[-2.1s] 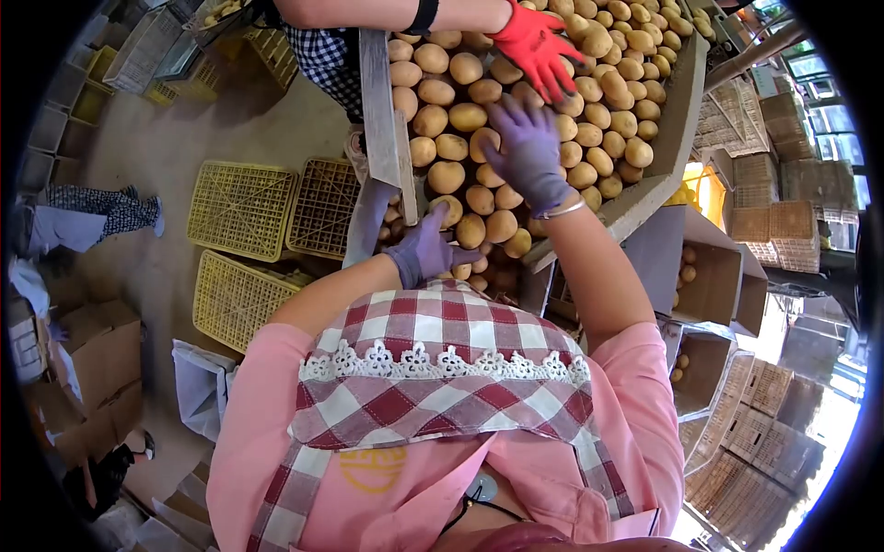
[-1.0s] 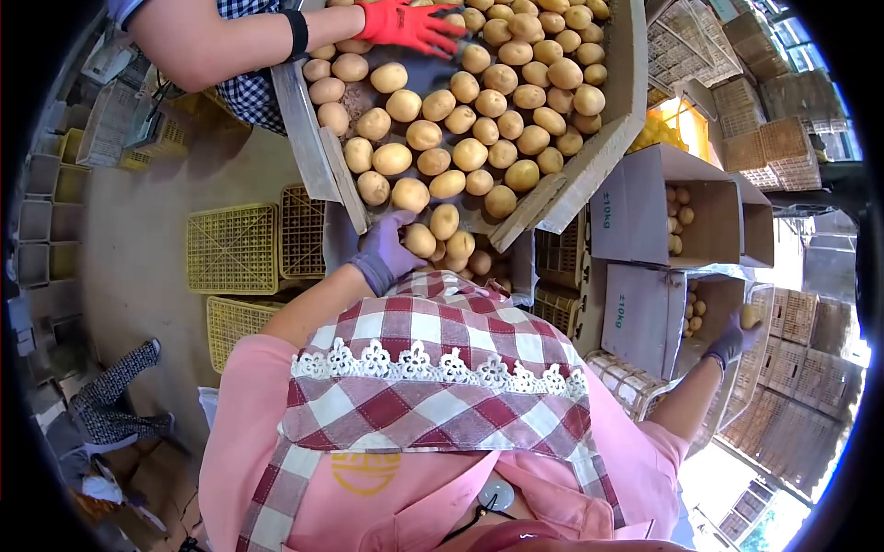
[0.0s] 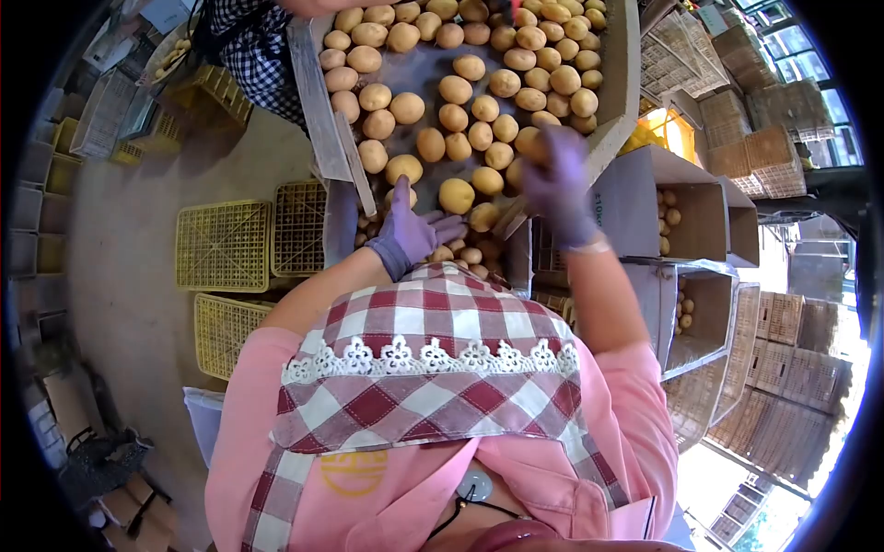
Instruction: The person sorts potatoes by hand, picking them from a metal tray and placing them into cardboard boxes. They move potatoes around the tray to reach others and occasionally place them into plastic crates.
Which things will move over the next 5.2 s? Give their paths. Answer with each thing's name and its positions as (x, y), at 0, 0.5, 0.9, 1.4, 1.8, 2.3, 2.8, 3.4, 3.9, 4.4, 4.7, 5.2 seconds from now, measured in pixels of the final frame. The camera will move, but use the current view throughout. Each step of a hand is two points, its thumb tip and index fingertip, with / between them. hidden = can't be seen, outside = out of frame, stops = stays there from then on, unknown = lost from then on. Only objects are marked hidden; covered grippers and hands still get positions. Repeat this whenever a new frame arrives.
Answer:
yellow potato: hidden hidden hidden hidden hidden hidden hidden hidden hidden (418, 183) (667, 183) (706, 225)
left hand: (401, 174)/(438, 209) (404, 167)/(430, 200) (381, 189)/(412, 205) (399, 195)/(416, 209) (421, 219)/(421, 207) (380, 192)/(419, 206) (434, 207)/(432, 203) (410, 195)/(444, 197) (441, 217)/(421, 189) (381, 187)/(415, 202) (367, 186)/(410, 208) (359, 181)/(399, 201)
right hand: (535, 163)/(548, 128) (684, 223)/(705, 216) (414, 149)/(406, 128) (486, 124)/(495, 109) (433, 185)/(426, 146) (435, 191)/(453, 144) (485, 185)/(488, 173) (489, 210)/(488, 190) (467, 223)/(469, 215) (418, 199)/(420, 178) (656, 201)/(700, 165) (701, 221)/(717, 214)

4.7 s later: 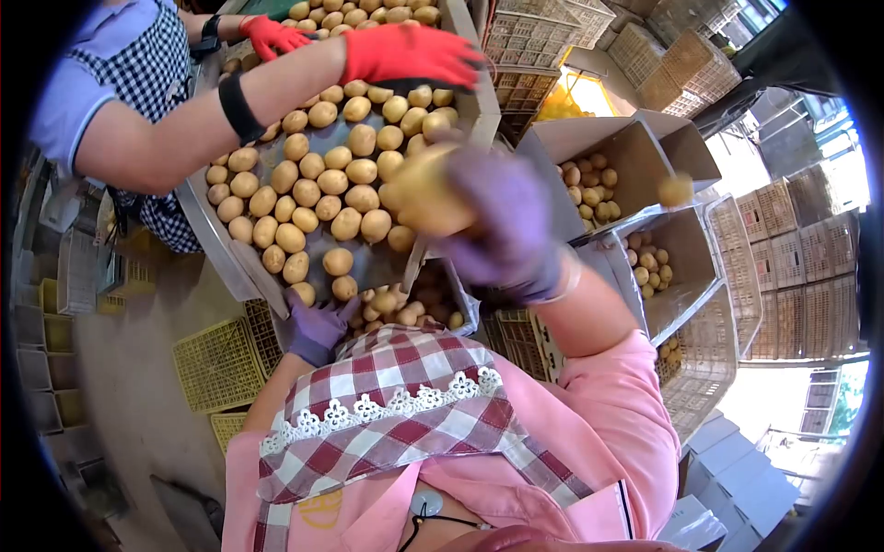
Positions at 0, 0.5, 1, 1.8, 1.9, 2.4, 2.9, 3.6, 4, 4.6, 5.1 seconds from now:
yellow potato: (430, 190) (603, 176) hidden hidden hidden hidden hidden hidden hidden hidden hidden
yellow potato: hidden hidden hidden hidden hidden hidden hidden hidden (419, 186) (421, 221) (706, 236)
left hand: (284, 286)/(334, 288) (280, 283)/(326, 285) (291, 274)/(341, 277) (305, 279)/(350, 277) (301, 279)/(350, 275) (322, 281)/(353, 282) (301, 283)/(346, 278) (306, 276)/(340, 269) (303, 271)/(341, 265) (303, 271)/(330, 266) (299, 268)/(331, 273)
right hand: (440, 210)/(449, 151) (595, 175)/(611, 157) (366, 196)/(374, 156) (308, 270)/(296, 261) (307, 270)/(296, 257) (329, 205)/(333, 162) (343, 269)/(328, 250) (449, 212)/(439, 186) (597, 281)/(597, 269) (420, 199)/(410, 200) (686, 230)/(701, 224)

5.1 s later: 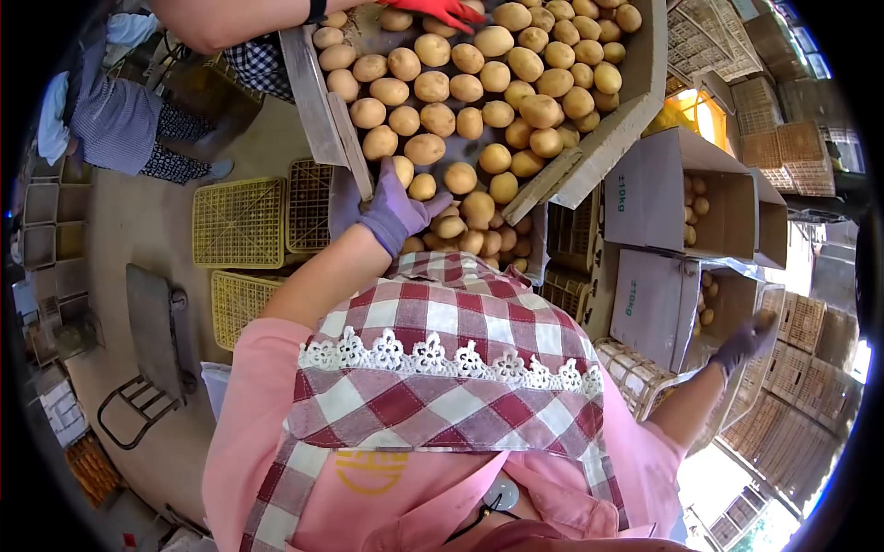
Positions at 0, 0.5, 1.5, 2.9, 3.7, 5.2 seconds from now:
left hand: (387, 152)/(416, 171) (396, 166)/(423, 180) (446, 129)/(467, 151) (387, 184)/(420, 189) (404, 189)/(417, 184) (381, 450)/(379, 445)
right hand: (755, 306)/(767, 309) (438, 150)/(438, 121) (473, 252)/(486, 231) (407, 186)/(402, 141) (430, 177)/(449, 125) (488, 154)/(478, 123)

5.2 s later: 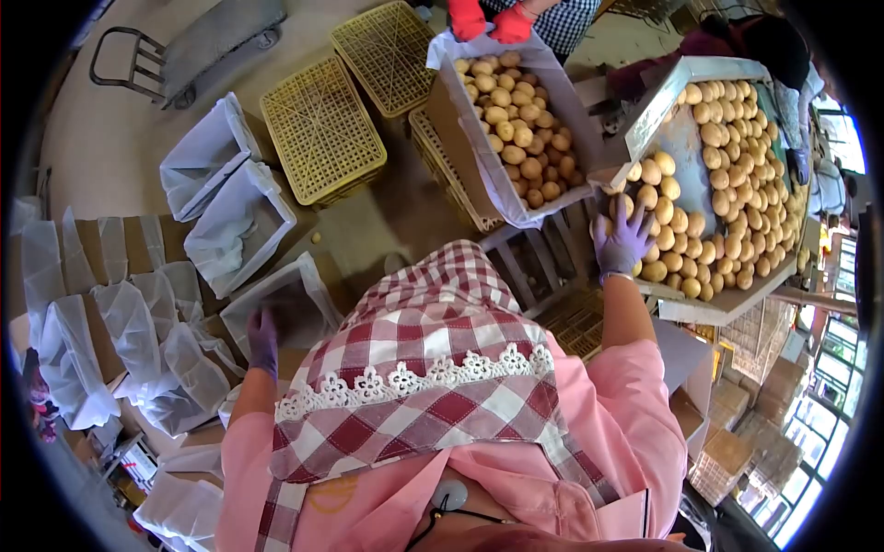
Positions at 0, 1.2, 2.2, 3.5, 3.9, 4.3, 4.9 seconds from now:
lined cardboard box: hidden (285, 417) (469, 194) (508, 221) stops
left hand: (267, 308)/(268, 302) (277, 377)/(284, 378) (418, 250)/(419, 251) (543, 164)/(533, 185) (565, 131)/(547, 171) (558, 134)/(545, 184) (539, 180)/(546, 180)
right hand: (597, 216)/(618, 193) (519, 154)/(520, 116) (535, 186)/(565, 159) (649, 224)/(652, 220) (645, 223)/(652, 217) (630, 186)/(653, 178) (619, 212)/(655, 185)

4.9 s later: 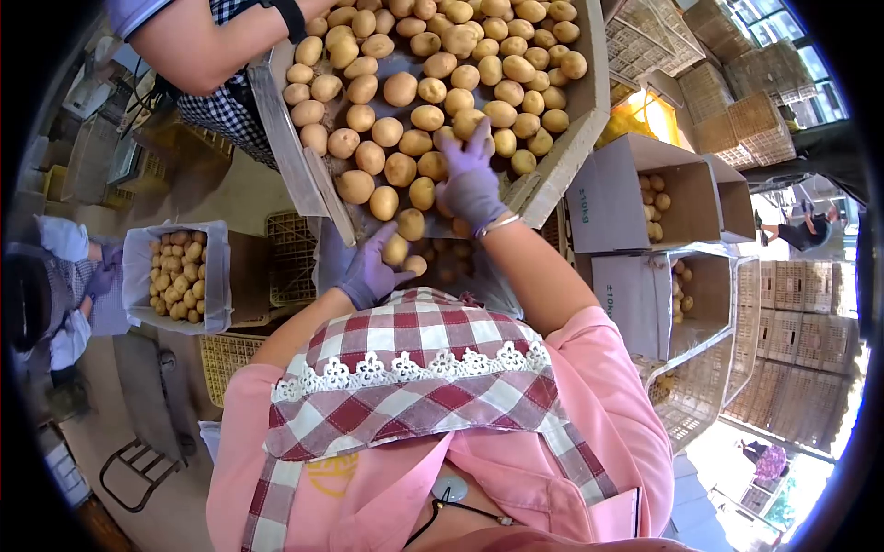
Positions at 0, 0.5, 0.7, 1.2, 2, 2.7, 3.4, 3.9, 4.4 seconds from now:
yellow potato: hidden hidden hidden hidden (417, 226) (683, 435) hidden hidden hidden
left hand: (391, 240)/(398, 227) (377, 227)/(398, 228) (367, 225)/(387, 228) (365, 218)/(391, 230) (387, 231)/(402, 233) (376, 201)/(413, 223) (363, 219)/(387, 226) (371, 212)/(415, 229) (358, 215)/(406, 221)
right hand: (447, 184)/(438, 140) (466, 194)/(464, 182) (449, 198)/(455, 180) (413, 218)/(417, 180) (415, 247)/(416, 213) (702, 413)/(701, 414) (408, 193)/(438, 142) (478, 144)/(501, 115) (430, 230)/(425, 201)

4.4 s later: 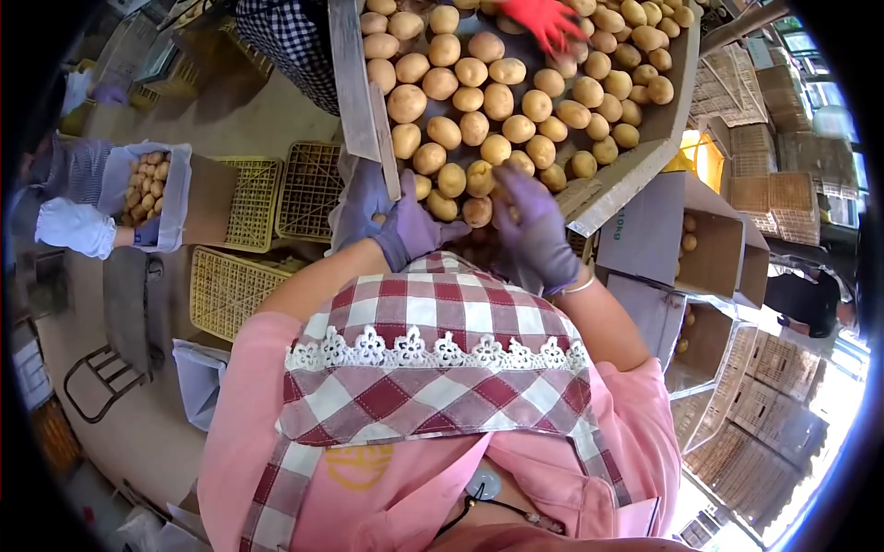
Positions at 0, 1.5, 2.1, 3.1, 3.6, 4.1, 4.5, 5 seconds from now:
left hand: (405, 166)/(451, 186) (428, 165)/(466, 183) (419, 165)/(446, 184) (424, 195)/(442, 195) (408, 168)/(440, 187) (425, 195)/(435, 195) (425, 172)/(449, 198) (438, 174)/(461, 188)
right hand: (485, 205)/(487, 174) (467, 199)/(480, 174) (698, 350)/(709, 353) (450, 177)/(451, 150) (462, 145)/(497, 107) (502, 158)/(506, 151) (475, 157)/(472, 117) (709, 327)/(716, 333)

